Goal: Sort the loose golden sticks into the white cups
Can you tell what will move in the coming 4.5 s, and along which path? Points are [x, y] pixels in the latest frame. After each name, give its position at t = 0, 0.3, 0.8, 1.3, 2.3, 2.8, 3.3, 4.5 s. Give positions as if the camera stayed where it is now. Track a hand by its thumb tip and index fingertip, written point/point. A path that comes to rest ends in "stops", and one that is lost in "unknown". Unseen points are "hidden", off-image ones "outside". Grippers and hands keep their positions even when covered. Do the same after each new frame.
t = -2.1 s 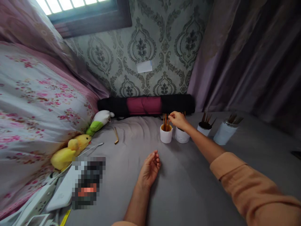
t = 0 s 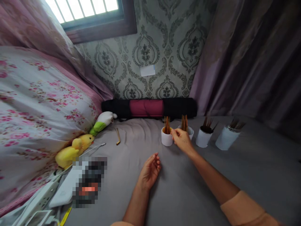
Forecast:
left hand: [156, 156]/[157, 154] [156, 156]/[157, 154] [156, 156]/[157, 154] [145, 150]/[145, 149] unknown
right hand: [172, 130]/[171, 135] [165, 140]/[164, 146] [162, 148]/[161, 154] [162, 150]/[162, 156] stops

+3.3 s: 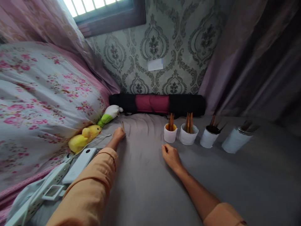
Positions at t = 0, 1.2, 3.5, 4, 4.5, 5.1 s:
thin golden stick (small fork): [123, 127] [123, 127] [125, 127] [126, 126] [128, 127] [132, 128]

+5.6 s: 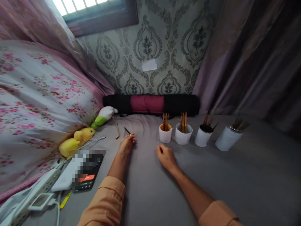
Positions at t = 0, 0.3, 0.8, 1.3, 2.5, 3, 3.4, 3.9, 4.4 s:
thin golden stick (small fork): [128, 132] [131, 134] [138, 138] [144, 140] [153, 136] [156, 140] [158, 139] [160, 139] [162, 140]
left hand: [134, 136]/[134, 134] [137, 138]/[137, 137] [145, 143]/[145, 140] [149, 147]/[151, 145] [155, 154]/[159, 150] [155, 156]/[160, 153] stops
right hand: [158, 147]/[158, 152] [158, 147]/[158, 153] [158, 147]/[158, 153] [158, 145]/[157, 151] [159, 143]/[156, 145] [160, 142]/[156, 143] [158, 142]/[157, 144] [160, 142]/[158, 143] [161, 141]/[160, 143]

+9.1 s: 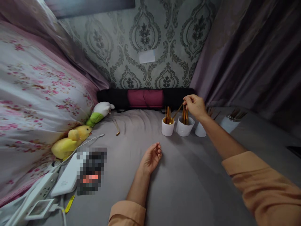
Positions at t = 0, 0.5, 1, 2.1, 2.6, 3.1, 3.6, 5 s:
thin golden stick (small fork): [177, 112] [173, 113] [172, 115] [169, 115] [171, 115] [170, 115] [170, 114] hidden
right hand: [185, 97]/[183, 99] [177, 101]/[175, 104] [174, 105]/[172, 107] [171, 107]/[169, 108] [172, 107]/[171, 110] [171, 108]/[171, 109] [171, 109]/[171, 110] [181, 109]/[179, 111]

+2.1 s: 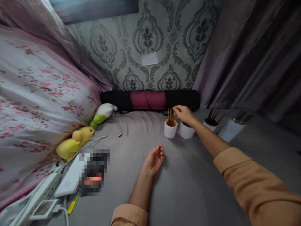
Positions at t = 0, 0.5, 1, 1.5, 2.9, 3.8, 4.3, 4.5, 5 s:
right hand: [174, 109]/[172, 110] [175, 109]/[174, 112] [174, 110]/[173, 111] [174, 111]/[174, 112] [185, 111]/[182, 113] [179, 132]/[177, 136] [170, 139]/[167, 144] [169, 141]/[167, 145] [169, 144]/[167, 147]

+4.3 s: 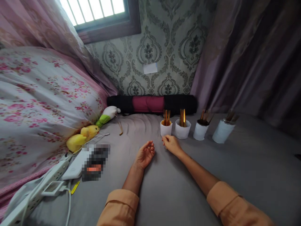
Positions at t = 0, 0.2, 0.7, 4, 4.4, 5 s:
left hand: [150, 142]/[152, 142] [150, 142]/[152, 142] [150, 142]/[152, 142] [122, 134]/[121, 133] unknown

